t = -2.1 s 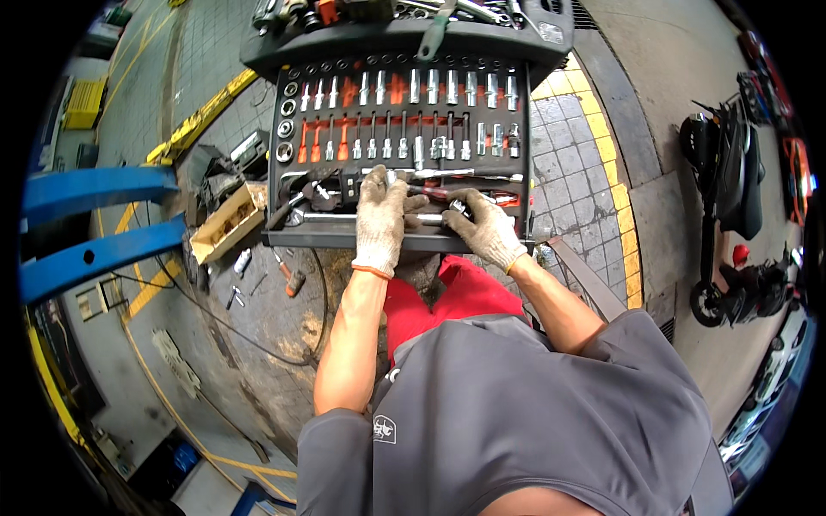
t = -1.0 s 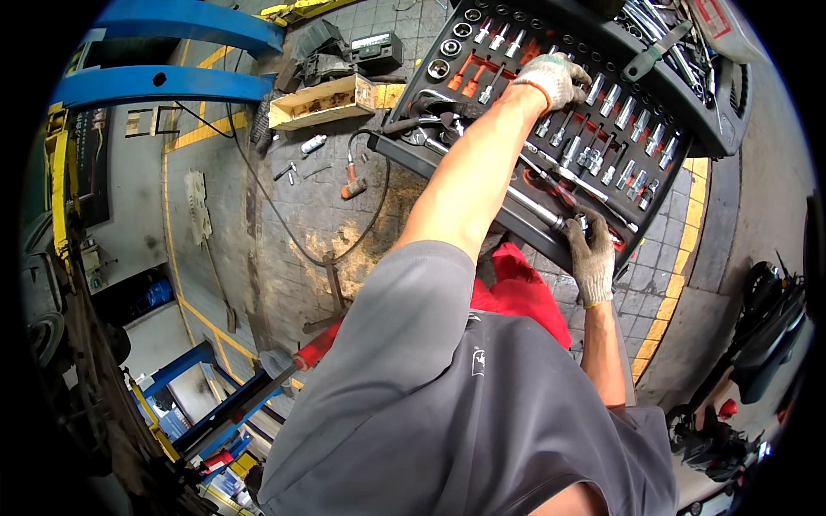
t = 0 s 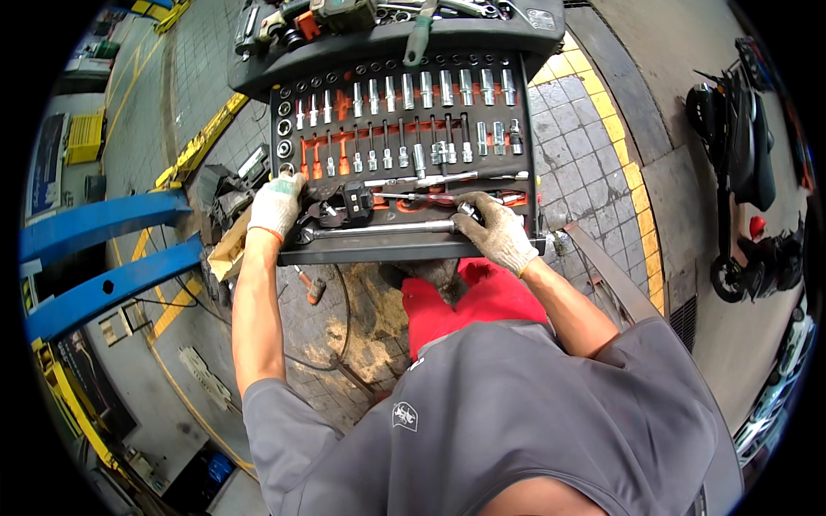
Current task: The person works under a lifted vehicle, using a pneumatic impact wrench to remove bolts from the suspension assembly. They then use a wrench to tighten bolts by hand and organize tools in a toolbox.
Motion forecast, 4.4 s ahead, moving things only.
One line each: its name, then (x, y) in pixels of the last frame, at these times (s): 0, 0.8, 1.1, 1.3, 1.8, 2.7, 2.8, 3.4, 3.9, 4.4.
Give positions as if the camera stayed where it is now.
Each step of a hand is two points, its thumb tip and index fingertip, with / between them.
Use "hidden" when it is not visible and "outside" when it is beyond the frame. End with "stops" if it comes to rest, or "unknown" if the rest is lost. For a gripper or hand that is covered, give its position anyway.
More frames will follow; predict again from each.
tool drawer with socket set: (403, 155) (403, 155) (403, 155) (401, 150) (420, 147) (401, 113) (401, 103) (404, 87) stops
tool drawer with wrench set: hidden hidden hidden hidden hidden (400, 169) (400, 169) (410, 143) (412, 165) (410, 173)
black headlamp with strap: (346, 203) (346, 203) (346, 203) (345, 196) outside outside outside hidden hidden hidden
chrome socket with long bit: (466, 209) hidden hidden hidden hidden (378, 303) (376, 322) hidden hidden hidden
left hand: (295, 197)/(296, 188) (384, 263)/(387, 250) (365, 230)/(331, 212) (366, 211)/(331, 188) outside (391, 291)/(381, 282) (386, 312)/(378, 306) (381, 358)/(381, 355) (384, 347)/(382, 347) (380, 350)/(381, 349)
right hand: (459, 220)/(463, 204) (428, 289)/(416, 272) (444, 240)/(434, 261) (438, 245)/(427, 265) (438, 248)/(425, 267) (425, 160)/(421, 168) (422, 138)/(419, 142) (445, 149)/(452, 142) (444, 232)/(455, 213) (449, 193)/(458, 184)

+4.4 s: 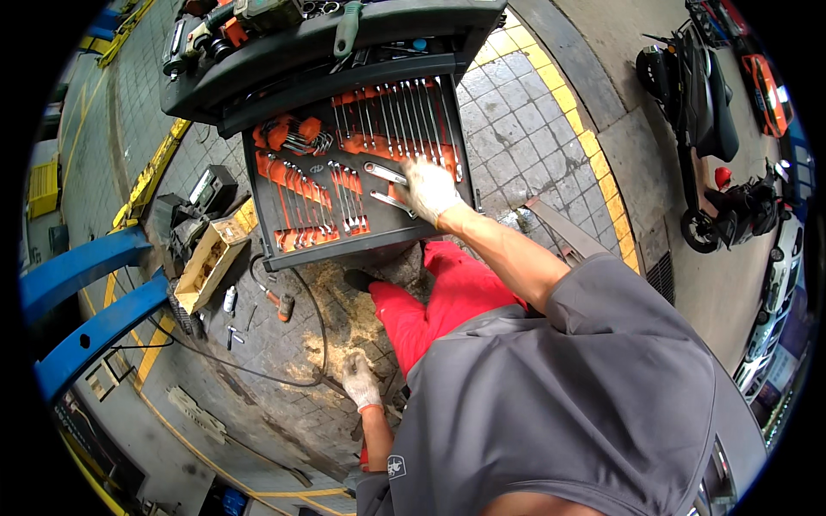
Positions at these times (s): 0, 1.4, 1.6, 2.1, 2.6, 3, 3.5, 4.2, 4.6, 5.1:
silver combination wrench: (407, 119) (407, 119) (406, 120) (407, 125) (415, 114) (359, 176) (265, 318) (268, 338) (291, 361) (278, 359)
chrome socket with long bit: hidden hidden hidden hidden hidden hidden (263, 377) (290, 348) (303, 374) (294, 375)
left hand: (358, 358)/(359, 357) (357, 362)/(359, 364) (361, 366)/(362, 368) (361, 360)/(362, 358) (368, 362)/(368, 360) (331, 366)/(334, 365) (249, 374)/(252, 365) (262, 344)/(264, 341) (247, 336)/(246, 335) (248, 336)/(245, 332)
right hand: (400, 186)/(408, 175) (410, 148)/(416, 143) (411, 154)/(412, 154) (416, 147)/(414, 147) (417, 128)/(409, 133) (362, 183)/(362, 206) (284, 329)/(294, 331) (286, 355)/(291, 355) (300, 371)/(305, 380) (289, 375)/(292, 379)

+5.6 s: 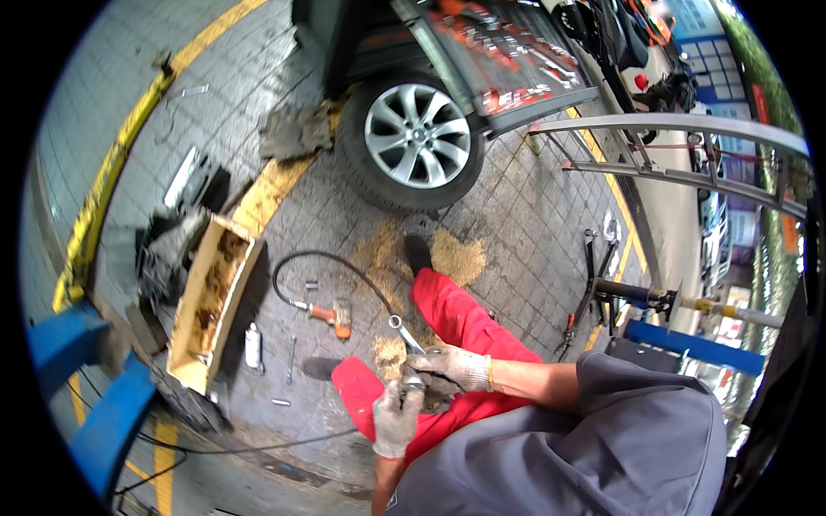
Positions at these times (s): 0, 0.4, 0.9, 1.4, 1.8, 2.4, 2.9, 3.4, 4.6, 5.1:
tool drawer with socket set: outside outside outside outside outside (526, 36) stops
silver combination wrench: (410, 339) (507, 259) (590, 193) (605, 159) (610, 102) (605, 63) (596, 106) (582, 65) (590, 73) (590, 73)
ratchet with black grip: (410, 387) (531, 315) (547, 187) outside outside (560, 101) (642, 119) (527, 25) (442, 5) (446, 14)
chrome socket with long bit: (474, 342) (521, 299) (584, 232) (603, 187) (614, 116) (617, 81) (607, 119) (594, 78) (604, 87) (604, 88)
left hand: (416, 391)/(414, 388) (517, 335)/(509, 325) (516, 199)/(505, 196) outside outside (499, 69)/(505, 79) (605, 117)/(594, 115) (516, 18)/(491, 39) (451, 16)/(421, 28) (452, 22)/(425, 37)
right hand: (412, 358)/(418, 377) (513, 285)/(505, 309) (593, 211)/(578, 222) (609, 174)/(587, 174) (617, 117)/(601, 114) (624, 86)/(599, 79) (622, 135)/(602, 123) (599, 83)/(584, 86) (607, 89)/(592, 90) (607, 88)/(592, 88)

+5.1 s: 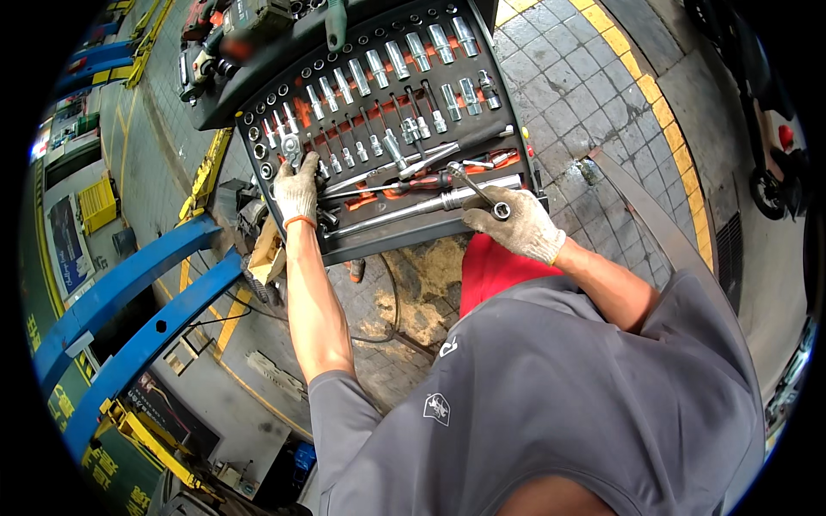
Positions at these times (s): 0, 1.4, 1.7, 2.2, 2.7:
silver combination wrench: (471, 184) (308, 161) (284, 196) hidden hidden
ratchet with black grip: (294, 161) (331, 267) (439, 373) (463, 380) (495, 405)
chrome socket with long bit: (496, 206) hidden (431, 334) (451, 364) (468, 390)
left hand: (314, 152)/(309, 161) (341, 244)/(348, 249) (418, 347)/(426, 353) (444, 369)/(445, 367) (473, 402)/(471, 393)
right hand: (469, 219)/(469, 206) (343, 143)/(322, 139) (292, 174)/(286, 179) (299, 191)/(303, 187) (357, 326)/(345, 310)

